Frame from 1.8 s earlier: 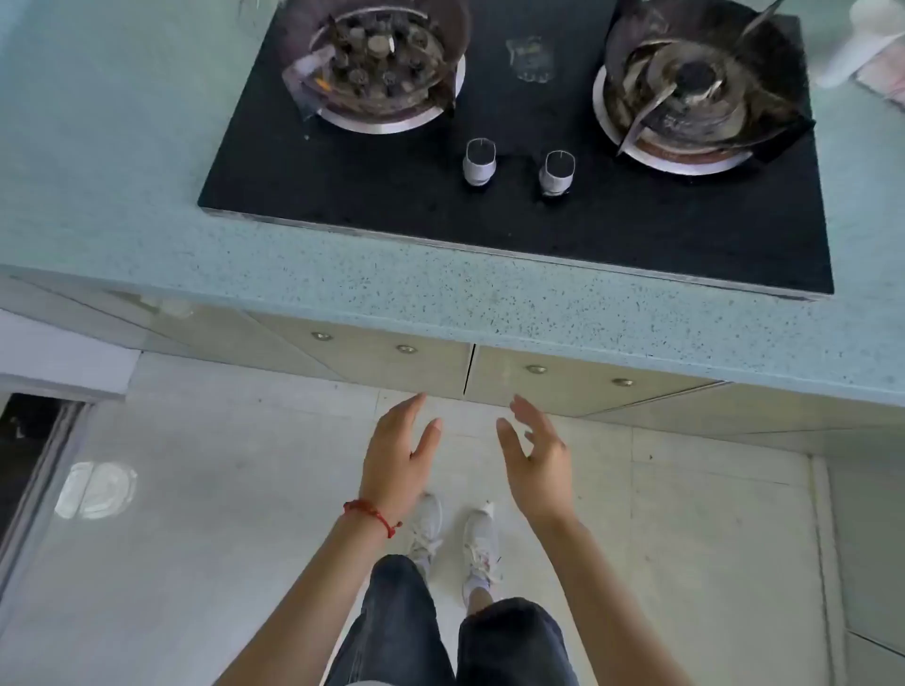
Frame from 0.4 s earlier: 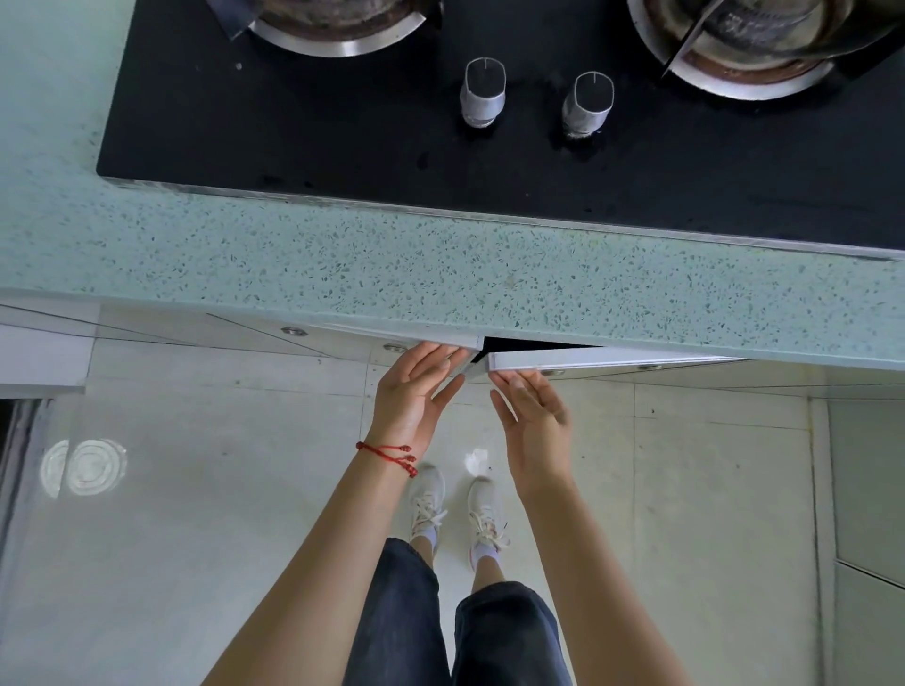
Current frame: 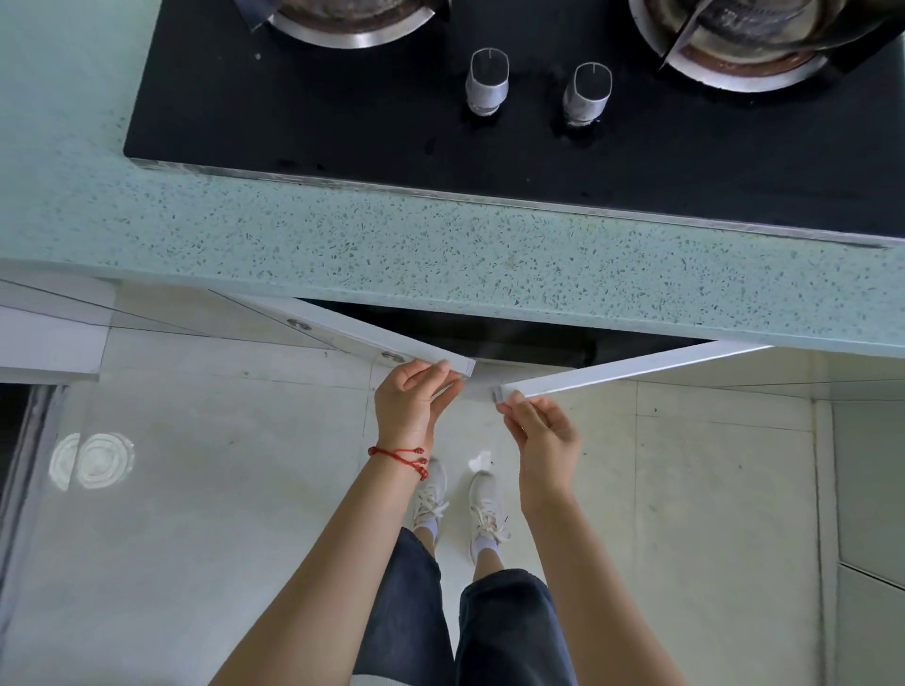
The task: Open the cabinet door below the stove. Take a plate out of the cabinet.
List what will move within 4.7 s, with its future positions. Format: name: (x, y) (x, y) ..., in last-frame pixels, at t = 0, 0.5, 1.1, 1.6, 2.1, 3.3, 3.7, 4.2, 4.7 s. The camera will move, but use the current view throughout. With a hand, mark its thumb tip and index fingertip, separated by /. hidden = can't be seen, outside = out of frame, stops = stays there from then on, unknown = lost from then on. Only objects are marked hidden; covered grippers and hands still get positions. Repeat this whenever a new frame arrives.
left-hinged cabinet door: (361, 337) (333, 358) (309, 371) (303, 381) (290, 391) (233, 386) stops
right-hinged cabinet door: (622, 369) (622, 408) (637, 459) (661, 513) (655, 526) (664, 409) stops
left hand: (445, 362)/(447, 365) (440, 411)/(426, 448) (390, 480)/(368, 488) (336, 521)/(321, 522) (251, 573)/(250, 567) (317, 666)/(301, 608) (335, 672)/(323, 605) (445, 576)/(428, 525) (508, 464)/(492, 421)
right hand: (511, 394)/(515, 404) (519, 436)/(536, 470) (558, 508)/(571, 529) (617, 575)/(627, 591) (669, 626)/(676, 628) outside/(499, 636) outside/(522, 647) (590, 605)/(617, 547) (626, 483)/(646, 447)

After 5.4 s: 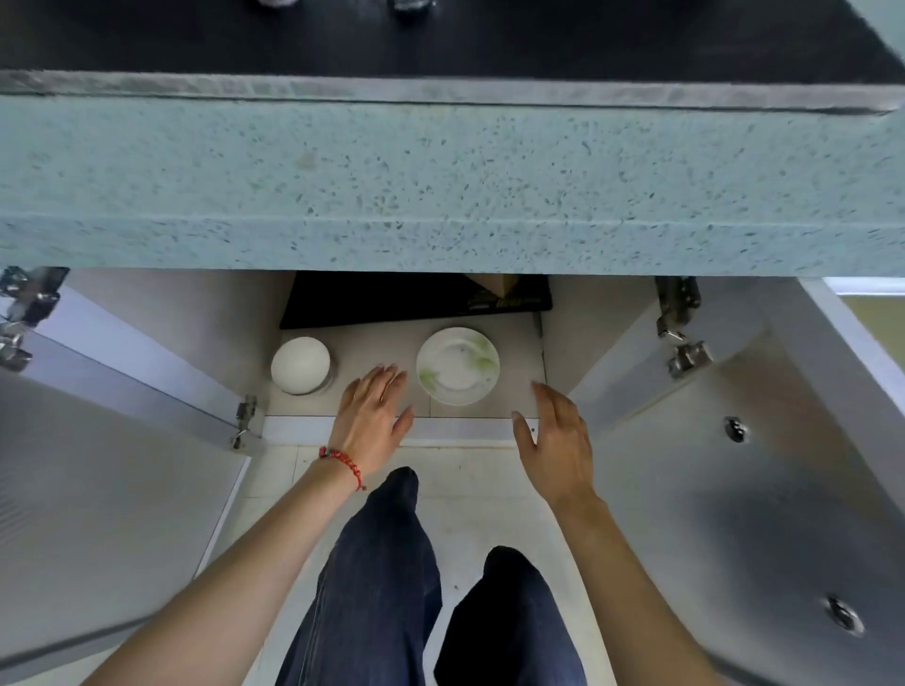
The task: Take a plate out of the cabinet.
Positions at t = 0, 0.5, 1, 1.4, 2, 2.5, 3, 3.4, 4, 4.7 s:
white plate with green flowers: (458, 366) (458, 366) (458, 366) (458, 366) (457, 369) (453, 386) (453, 388) (453, 391) (454, 388) (458, 419)
left hand: (407, 405)/(400, 373) (419, 394)/(411, 369) (423, 392)/(417, 371) (422, 383)/(412, 368) (424, 376)/(415, 365) (420, 392)/(412, 378) (417, 392)/(409, 378) (415, 395)/(415, 381) (414, 395)/(420, 383) (414, 422)/(417, 407)
right hand: (518, 413)/(535, 385) (498, 405)/(511, 384) (490, 389)/(501, 373) (488, 383)/(496, 374) (490, 370)/(496, 364) (486, 389)/(494, 381) (489, 387)/(494, 383) (489, 390)/(492, 387) (492, 386)/(492, 380) (499, 425)/(500, 420)

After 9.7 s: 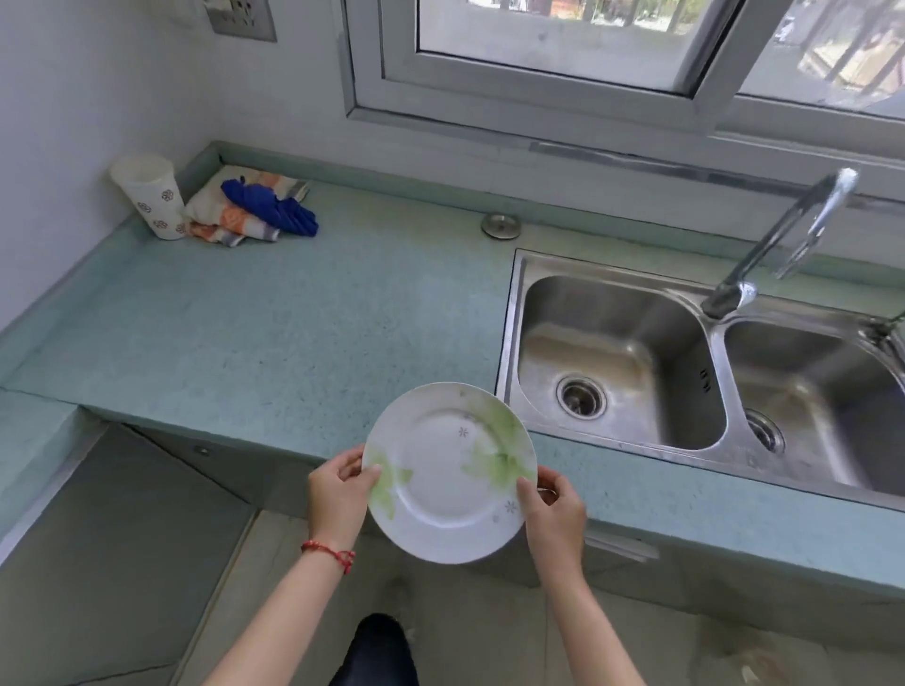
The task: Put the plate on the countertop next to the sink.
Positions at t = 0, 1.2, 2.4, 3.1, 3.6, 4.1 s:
white plate with green flowers: (450, 472) (424, 325) (419, 323) (419, 319) stops
left hand: (376, 469)/(369, 446) (369, 331)/(362, 321) (366, 327)/(362, 318) (367, 324)/(362, 317) (361, 331)/(356, 321) (379, 343)/(366, 333)
right hand: (520, 479)/(523, 469) (475, 332)/(477, 327) (470, 329)/(470, 328) (470, 325)/(470, 324) (470, 331)/(478, 322) (461, 346)/(478, 336)

